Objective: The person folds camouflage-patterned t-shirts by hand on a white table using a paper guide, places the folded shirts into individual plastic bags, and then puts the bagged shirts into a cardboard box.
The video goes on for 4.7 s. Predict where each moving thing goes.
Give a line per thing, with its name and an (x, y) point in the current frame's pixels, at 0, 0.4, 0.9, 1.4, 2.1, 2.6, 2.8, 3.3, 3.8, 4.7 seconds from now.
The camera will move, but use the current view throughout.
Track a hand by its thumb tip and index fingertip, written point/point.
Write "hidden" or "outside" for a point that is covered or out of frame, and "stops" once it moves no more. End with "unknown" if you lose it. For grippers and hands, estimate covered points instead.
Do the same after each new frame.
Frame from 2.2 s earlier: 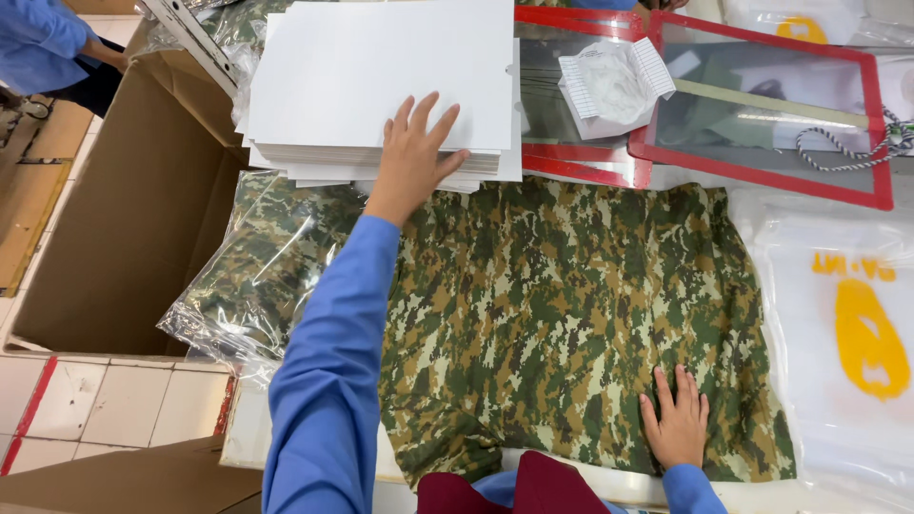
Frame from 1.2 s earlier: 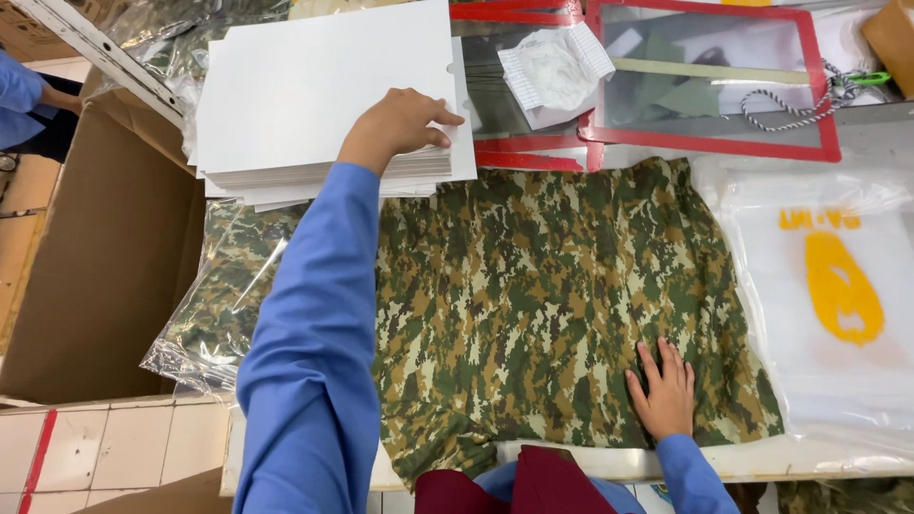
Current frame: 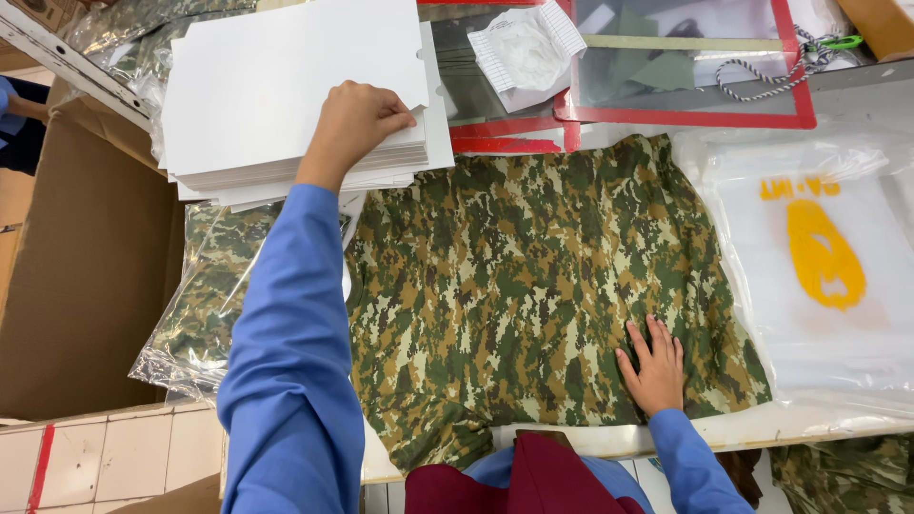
camouflage t-shirt: (550, 290) (550, 290) (550, 290) (550, 290) (543, 304) (549, 308) (546, 305) (552, 286) (536, 295) (523, 300)
white paper guide sheet: (293, 81) (293, 82) (298, 149) (568, 280) (478, 319) (446, 323) (444, 324) (449, 298) (440, 307) (442, 319)
left hand: (416, 126)/(408, 127) (406, 132)/(409, 139) (382, 192)/(389, 183) (475, 341)/(471, 323) (357, 406)/(320, 407) (418, 472)/(400, 491) (436, 454)/(436, 480) (432, 300)/(417, 288) (392, 302)/(386, 310) (361, 268)/(341, 255)
right hand: (621, 358)/(630, 330) (621, 358)/(630, 330) (628, 353)/(630, 327) (642, 313)/(658, 298) (565, 338)/(571, 322) (523, 329)/(550, 334) (519, 330)/(549, 322) (528, 328)/(549, 330) (704, 386)/(692, 358) (671, 268)/(681, 247)

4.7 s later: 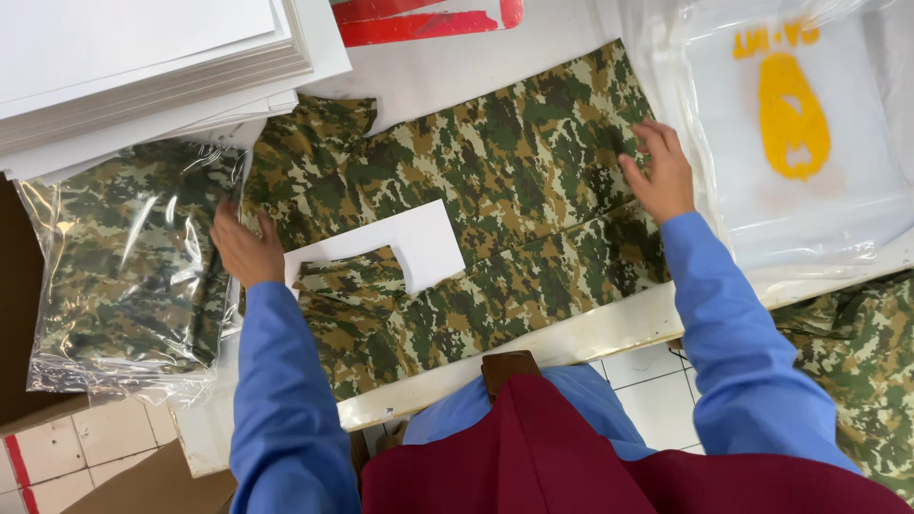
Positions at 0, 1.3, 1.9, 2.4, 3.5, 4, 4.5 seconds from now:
camouflage t-shirt: (464, 214) (498, 263) (485, 266) (491, 263) (534, 248) (533, 256) (498, 262)
white paper guide sheet: (374, 257) (398, 273) (404, 265) (404, 268) hidden hidden hidden
left hand: (259, 216)/(225, 206) (381, 305)/(373, 312) (362, 316)/(345, 316) (364, 311)/(352, 316) (358, 295)/(349, 301) stops
right hand: (621, 163)/(633, 136) (746, 159)/(767, 130) (403, 233)/(427, 269) (357, 320)/(349, 297) (362, 279)/(364, 275) unknown

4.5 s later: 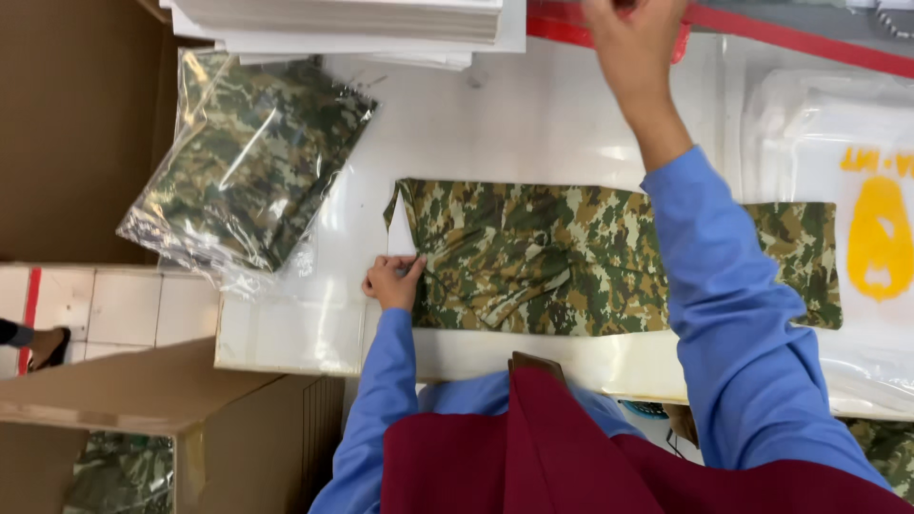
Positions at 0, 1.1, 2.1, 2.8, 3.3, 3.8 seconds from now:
camouflage t-shirt: (600, 260) (597, 260) (601, 259) (567, 258) (465, 248) (535, 181)
small clear clip: (623, 7) (418, 263) hidden hidden hidden hidden
left hand: (426, 264)/(418, 267) (422, 274)/(415, 277) (420, 274)/(412, 275) (393, 266)/(389, 265) (355, 272)/(355, 279) (470, 277)/(461, 261)
right hand: outside/(622, 11) (408, 262)/(405, 263) (431, 271)/(419, 272) (730, 258)/(729, 255) (478, 332)/(443, 320) (612, 257)/(603, 251)

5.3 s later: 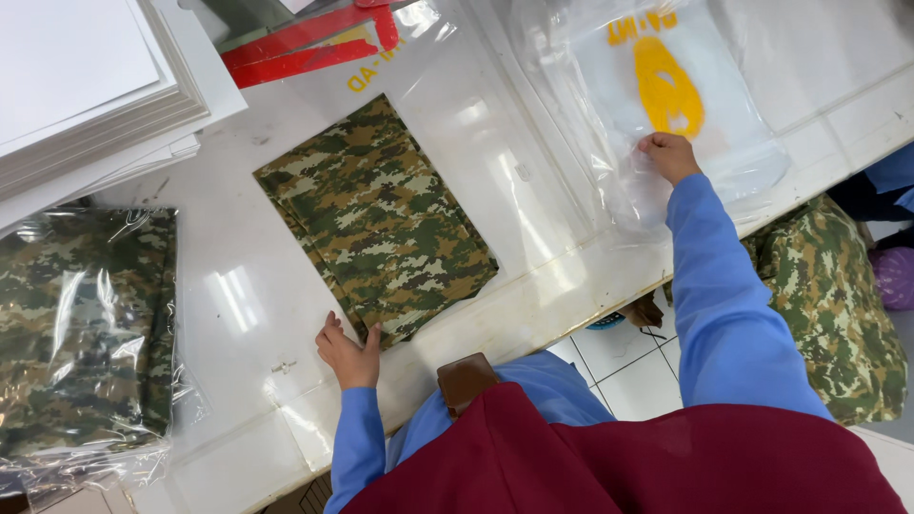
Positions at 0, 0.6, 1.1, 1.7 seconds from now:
camouflage t-shirt: (377, 221) (373, 216) (368, 225) (380, 247)
clear plastic bag with yellow emblem: (671, 97) (394, 208) (355, 232) (361, 262)
left hand: (378, 333)/(332, 320) (374, 320)/(386, 311) (377, 344)/(365, 332) (393, 344)/(385, 353)
right hand: (632, 139)/(630, 142) (360, 309)/(347, 312) (446, 251)/(461, 210) (408, 369)/(399, 347)

